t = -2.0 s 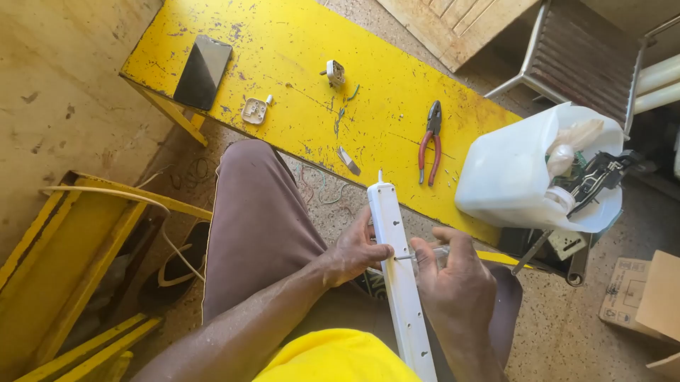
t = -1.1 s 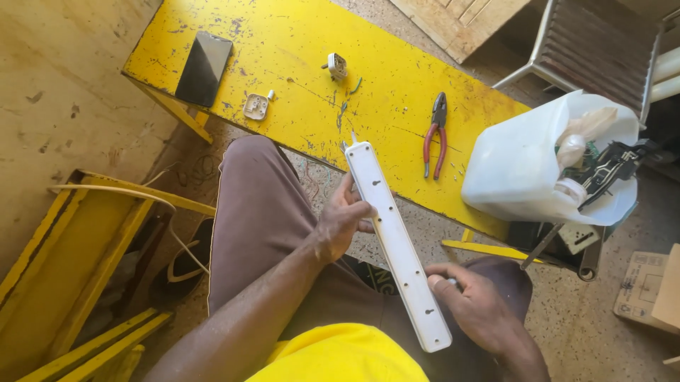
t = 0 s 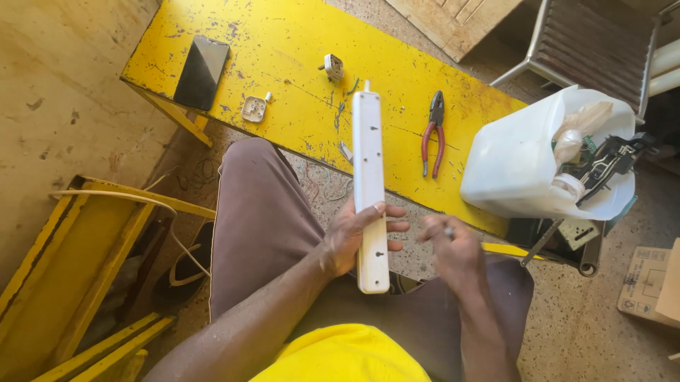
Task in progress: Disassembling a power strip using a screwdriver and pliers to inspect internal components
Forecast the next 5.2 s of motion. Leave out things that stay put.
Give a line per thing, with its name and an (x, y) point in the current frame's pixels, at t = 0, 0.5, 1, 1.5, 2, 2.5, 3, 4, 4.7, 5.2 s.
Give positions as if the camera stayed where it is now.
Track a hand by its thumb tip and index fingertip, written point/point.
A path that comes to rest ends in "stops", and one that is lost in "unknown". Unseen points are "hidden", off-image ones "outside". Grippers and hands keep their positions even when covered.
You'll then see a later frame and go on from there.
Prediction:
white power strip: (370, 192) (370, 181) (366, 168) (365, 163) (368, 164) (361, 167) (381, 182) (366, 163) (362, 160) (358, 157)
clear-handled screwdriver: (448, 232) (447, 224) (445, 216) (395, 273) (392, 264) (410, 261) (413, 266) (406, 266) (403, 265) (386, 267)
left hand: (386, 204)/(386, 194) (377, 182)/(382, 191) (361, 167)/(379, 184) (364, 173)/(379, 184) (367, 176)/(380, 185) (356, 170)/(381, 187) (385, 207)/(396, 211) (373, 177)/(385, 200) (370, 176)/(382, 192) (379, 188)/(378, 194)
right hand: (428, 219)/(421, 230) (451, 183)/(456, 176) (428, 206)/(427, 204) (378, 268)/(378, 266) (376, 262)/(380, 272) (383, 256)/(396, 249) (392, 261)/(397, 258) (409, 275)/(410, 257) (396, 272)/(405, 257) (390, 279)/(390, 267)

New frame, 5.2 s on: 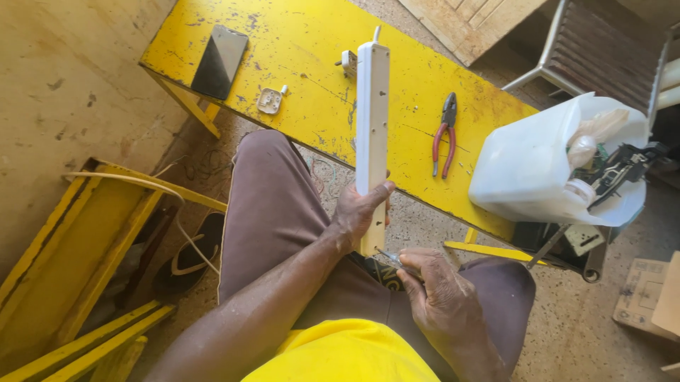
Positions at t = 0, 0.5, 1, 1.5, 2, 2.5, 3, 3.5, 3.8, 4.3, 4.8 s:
white power strip: (372, 152) (370, 150) (369, 149) (371, 147) (377, 147) (381, 149) (387, 147) (386, 147) (376, 147) (399, 156) (374, 148)
clear-handled screwdriver: (397, 261) (410, 265) (405, 267) (404, 264) (383, 257) (380, 258) (377, 255) (375, 255) (383, 257) stops
left hand: (391, 184)/(390, 190) (389, 185)/(388, 192) (389, 185)/(381, 180) (389, 185)/(383, 184) (391, 189)/(386, 190) (392, 194)/(387, 194) (395, 195)/(387, 189) (396, 195)/(387, 191) (391, 189)/(384, 186) (395, 200)/(390, 200) (388, 189)/(381, 190)
right hand: (401, 273)/(401, 260) (394, 276)/(420, 255) (401, 277)/(416, 270) (397, 268)/(417, 270) (391, 265)/(411, 280) (388, 258)/(406, 277) (388, 256)/(405, 278) (384, 260)/(398, 282) (384, 268)/(393, 261) (389, 257)/(382, 274) (378, 264)/(395, 271)

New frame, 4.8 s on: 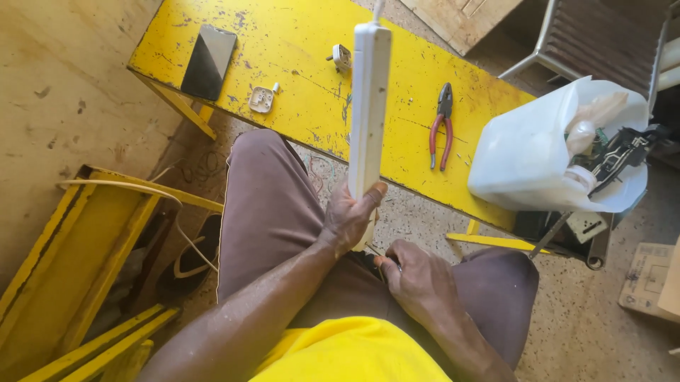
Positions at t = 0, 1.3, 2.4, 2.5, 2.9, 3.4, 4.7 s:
white power strip: (367, 143) (356, 148) (377, 169) (376, 168) (383, 179) (393, 194) (413, 260)
clear-handled screwdriver: (378, 254) (461, 235) (456, 156) (459, 161) (424, 214) (453, 222) (495, 253)
left hand: (382, 184)/(376, 186) (379, 174)/(375, 173) (391, 200)/(386, 179) (393, 203)/(386, 179) (389, 182)/(394, 175) (388, 185)/(397, 166) (389, 192)/(392, 180)
right hand: (375, 260)/(393, 267) (437, 230)/(443, 236) (461, 167)/(459, 169) (459, 170)/(456, 171) (403, 215)/(402, 209) (438, 229)/(433, 223) (470, 259)/(460, 250)

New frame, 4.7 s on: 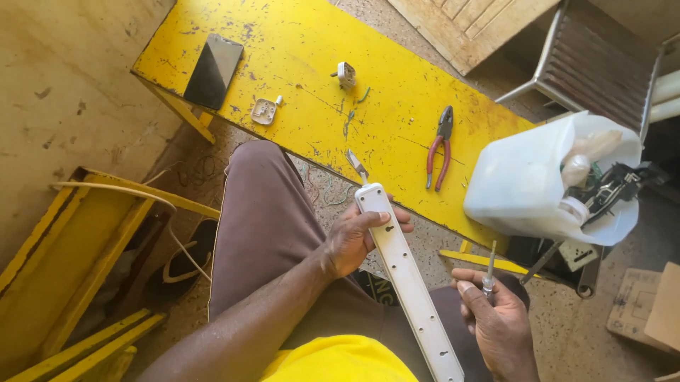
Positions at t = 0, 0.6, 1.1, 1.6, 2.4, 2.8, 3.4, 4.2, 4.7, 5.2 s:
clear-handled screwdriver: (489, 280) (489, 295) (487, 293) (483, 300) (429, 257) (429, 253) (429, 254) (462, 294) (449, 312) (445, 314)
right hand: (464, 284)/(454, 275) (468, 300)/(460, 290) (466, 295)/(457, 287) (462, 304)/(457, 299) (414, 260)/(410, 253) (413, 259)/(407, 253) (413, 258)/(408, 253) (445, 297)/(437, 295) (433, 321)/(429, 322) (431, 320)/(425, 321)

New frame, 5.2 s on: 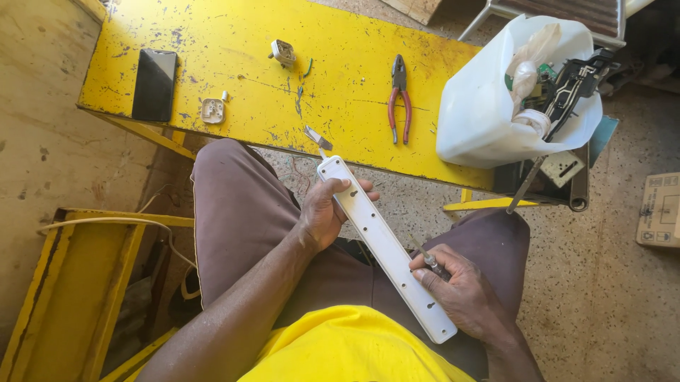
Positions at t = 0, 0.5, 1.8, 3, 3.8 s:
white power strip: (386, 248) (386, 248) (363, 218) (336, 191) (336, 193)
clear-handled screwdriver: (430, 261) (430, 260) (403, 243) (385, 241) (375, 232)
left hand: (348, 183)/(350, 174) (349, 182)/(352, 175) (352, 189)/(368, 186) (327, 178)/(353, 174) (332, 181)/(350, 188)
right hand: (417, 271)/(413, 273) (416, 270)/(413, 272) (386, 252)/(381, 238) (401, 261)/(391, 241) (387, 246)/(379, 231)

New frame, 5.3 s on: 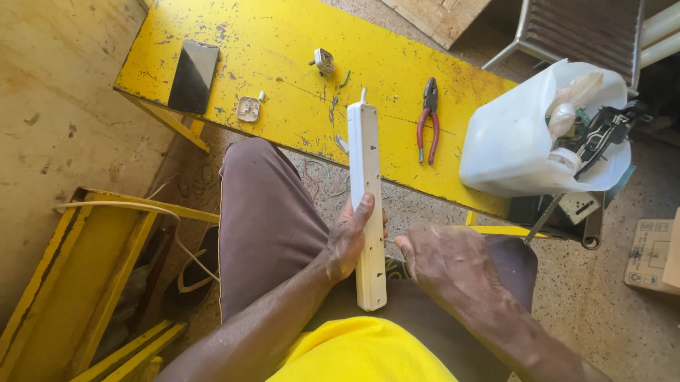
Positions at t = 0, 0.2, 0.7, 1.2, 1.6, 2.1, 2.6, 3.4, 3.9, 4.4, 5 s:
clear-handled screwdriver: (393, 241) (405, 245) (408, 248) (410, 248) (395, 242) (394, 244) (397, 241) (395, 242) (407, 250) (391, 250) (411, 255)
left hand: (366, 194)/(375, 205) (366, 197)/(378, 196) (370, 198)/(379, 194) (373, 200)/(381, 195) (377, 201)/(384, 193) (380, 204)/(384, 199) (374, 201)/(377, 194) (373, 198)/(379, 197) (377, 197)/(382, 201) (382, 206)/(385, 211) (389, 208)/(391, 205)
right hand: (396, 237)/(416, 246) (409, 258)/(418, 243) (395, 259)/(421, 247) (397, 262)/(424, 249) (398, 248)/(424, 259) (397, 246)/(424, 256) (393, 250)/(414, 248) (404, 247)/(411, 251) (403, 265)/(414, 251) (400, 256)/(404, 258) (414, 260)/(427, 282)

